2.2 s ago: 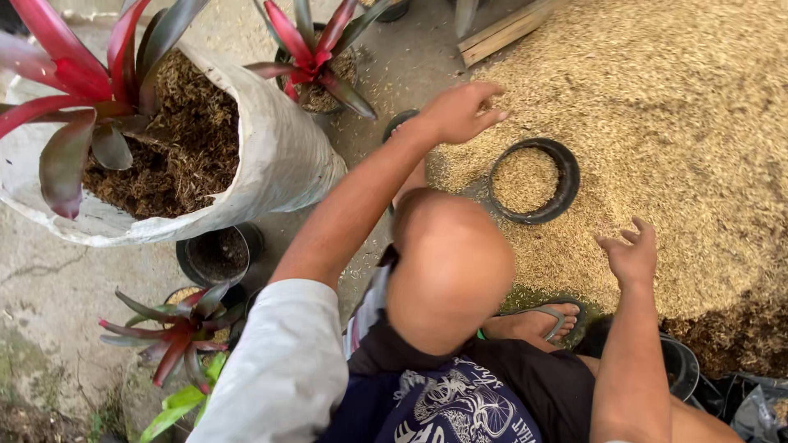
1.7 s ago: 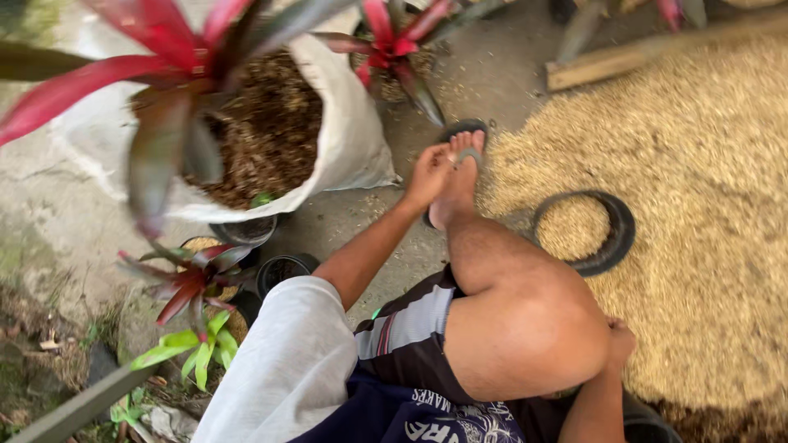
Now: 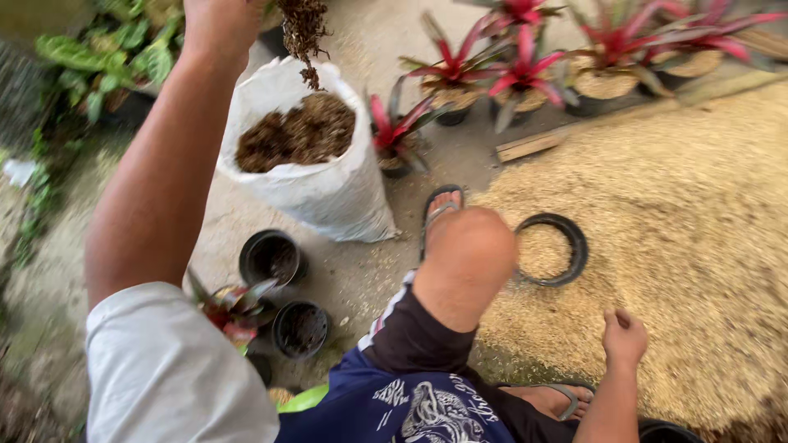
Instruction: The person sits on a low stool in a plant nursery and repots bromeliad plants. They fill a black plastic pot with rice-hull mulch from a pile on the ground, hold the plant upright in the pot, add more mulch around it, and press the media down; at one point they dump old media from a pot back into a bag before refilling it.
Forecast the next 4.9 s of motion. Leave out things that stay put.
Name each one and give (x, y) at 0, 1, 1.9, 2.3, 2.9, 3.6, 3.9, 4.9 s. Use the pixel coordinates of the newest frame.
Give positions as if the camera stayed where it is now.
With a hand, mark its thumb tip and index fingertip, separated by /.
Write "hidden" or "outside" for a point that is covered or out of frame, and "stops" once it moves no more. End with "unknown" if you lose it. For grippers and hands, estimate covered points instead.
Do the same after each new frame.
red and green bromeliad plant: (302, 25) (630, 295) (619, 282) (615, 269) (605, 257) (564, 213) (549, 232) (536, 260)
left hand: outside (605, 330)/(647, 276) (631, 311)/(635, 247) (635, 310)/(630, 275) (612, 288)/(614, 270) (570, 233)/(567, 228) (548, 249)/(549, 236) (545, 270)/(549, 254)
right hand: (608, 300)/(619, 302) (598, 302)/(645, 277) (593, 287)/(601, 285) (591, 284)/(597, 290) (566, 275)/(583, 272) (618, 315)/(634, 320) (596, 334)/(606, 341) (590, 250)/(596, 270)

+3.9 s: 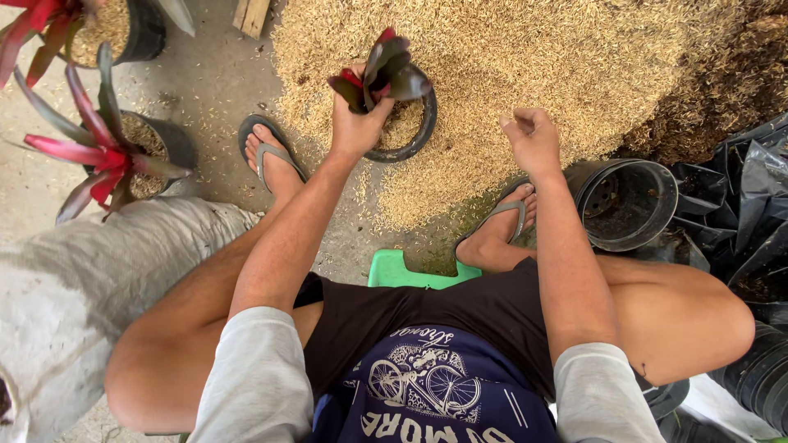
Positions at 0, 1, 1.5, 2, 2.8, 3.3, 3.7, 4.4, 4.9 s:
red and green bromeliad plant: (376, 81) (386, 140) (379, 117) (383, 104) (405, 158) (413, 172) (416, 172) stops
left hand: (394, 94)/(383, 80) (404, 134)/(393, 115) (392, 120)/(386, 98) (397, 116)/(388, 91) (415, 148)/(409, 133) (413, 159)/(414, 143) (416, 162)/(417, 143) stops
right hand: (503, 118)/(518, 111) (439, 34)/(463, 41) (459, 93)/(455, 66) (443, 103)/(425, 93) (484, 54)/(483, 78) (461, 26)/(467, 32) (456, 83)/(454, 55) (397, 47)/(406, 9) (421, 32)/outside

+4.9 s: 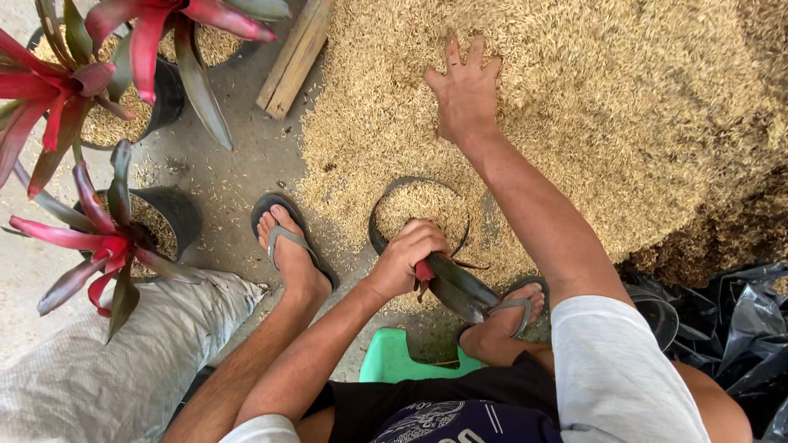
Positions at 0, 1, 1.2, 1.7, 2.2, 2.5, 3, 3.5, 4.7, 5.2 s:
red and green bromeliad plant: (441, 276) (426, 214) (426, 210) (442, 195) (443, 222) (444, 239) (453, 261) (461, 258) (443, 248) (441, 229)
left hand: (440, 264)/(445, 250) (431, 221)/(428, 203) (432, 216)/(426, 200) (442, 206)/(443, 197) (442, 228)/(442, 212) (447, 236)/(444, 225) (442, 254)/(450, 238) (449, 251)/(453, 236) (441, 243)/(441, 229) (436, 232)/(439, 215)
right hand: (450, 118)/(440, 81) (468, 201)/(487, 145) (442, 230)/(456, 189) (433, 247)/(437, 218) (450, 207)/(459, 190) (484, 183)/(494, 164) (461, 155)/(510, 127) (454, 216)/(432, 166) (436, 201)/(431, 174) (426, 238)/(435, 219)

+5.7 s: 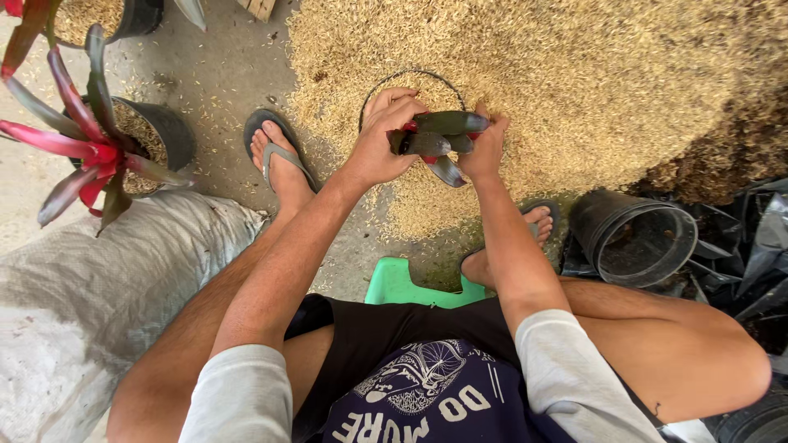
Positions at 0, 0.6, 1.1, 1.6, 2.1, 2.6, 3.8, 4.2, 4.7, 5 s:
red and green bromeliad plant: (426, 137) (442, 110) (445, 101) (431, 115) (432, 116) (414, 135) stops
left hand: (427, 147)/(428, 118) (433, 132)/(432, 115) (437, 126)/(435, 102) (428, 128)/(434, 120) (425, 129)/(427, 114) (398, 166)/(398, 97) (396, 149)/(412, 117) (395, 137)/(388, 87) (399, 142)/(396, 95) (390, 147)/(360, 120)
right hand: (456, 135)/(481, 101) (435, 183)/(438, 163) (401, 180)/(398, 159) (426, 159)/(471, 148) (408, 168)/(443, 142) (435, 147)/(442, 110) (423, 144)/(413, 103) (430, 124)/(428, 82) (430, 132)/(423, 94) (434, 144)/(465, 105)

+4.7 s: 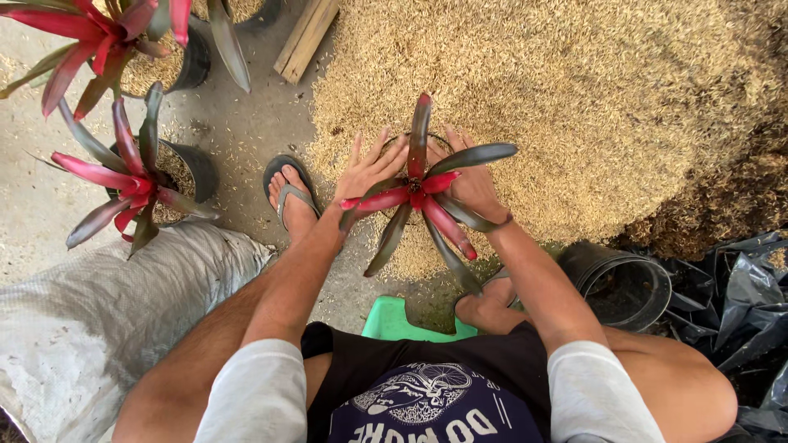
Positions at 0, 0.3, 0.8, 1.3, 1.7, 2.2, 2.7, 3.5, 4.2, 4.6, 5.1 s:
black plastic pot: (419, 176) (419, 176) (419, 176) (419, 176) (419, 176) (419, 176) (419, 176) (419, 176) (483, 132) (501, 157) (486, 132)
red and green bromeliad plant: (416, 186) (416, 186) (416, 186) (416, 186) (416, 186) (416, 186) (416, 186) (416, 186) (505, 118) (519, 143) (501, 106)
left hand: (402, 189)/(401, 148) (394, 193)/(368, 168) (401, 190)/(391, 170) (414, 197)/(414, 160) (411, 206)/(410, 165) (406, 199)/(411, 166) (401, 190)/(397, 157) (390, 164)/(377, 126) (391, 117)/(401, 114) (407, 159)/(417, 97) (417, 158)/(408, 107)
right hand: (430, 182)/(425, 149) (434, 192)/(462, 160) (433, 197)/(443, 166) (443, 190)/(435, 168) (445, 189)/(437, 171) (433, 197)/(425, 178) (438, 195)/(438, 167) (443, 173)/(450, 152) (582, 122)/(554, 101) (619, 83)/(573, 66) (534, 144)/(508, 131)

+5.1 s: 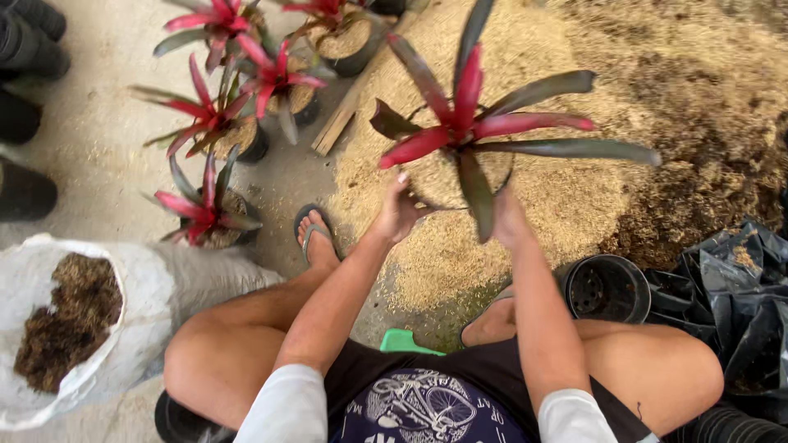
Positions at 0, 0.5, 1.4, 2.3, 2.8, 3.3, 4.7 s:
black plastic pot: (456, 158) (469, 180) (474, 194) (287, 178) (287, 171) stops
red and green bromeliad plant: (461, 135) (488, 162) (487, 175) (282, 173) (279, 163) stops
left hand: (408, 174)/(403, 160) (416, 140)/(441, 137) (439, 182)/(440, 177) (289, 205)/(283, 200) (291, 193)/(291, 195) (420, 204)/(420, 208) (232, 232)/(252, 235)
right hand: (500, 180)/(483, 181) (526, 184)/(505, 169) (563, 161)/(526, 149) (469, 233)/(478, 240) (466, 240)/(477, 243) (440, 215)/(446, 188) (527, 241)/(540, 230)

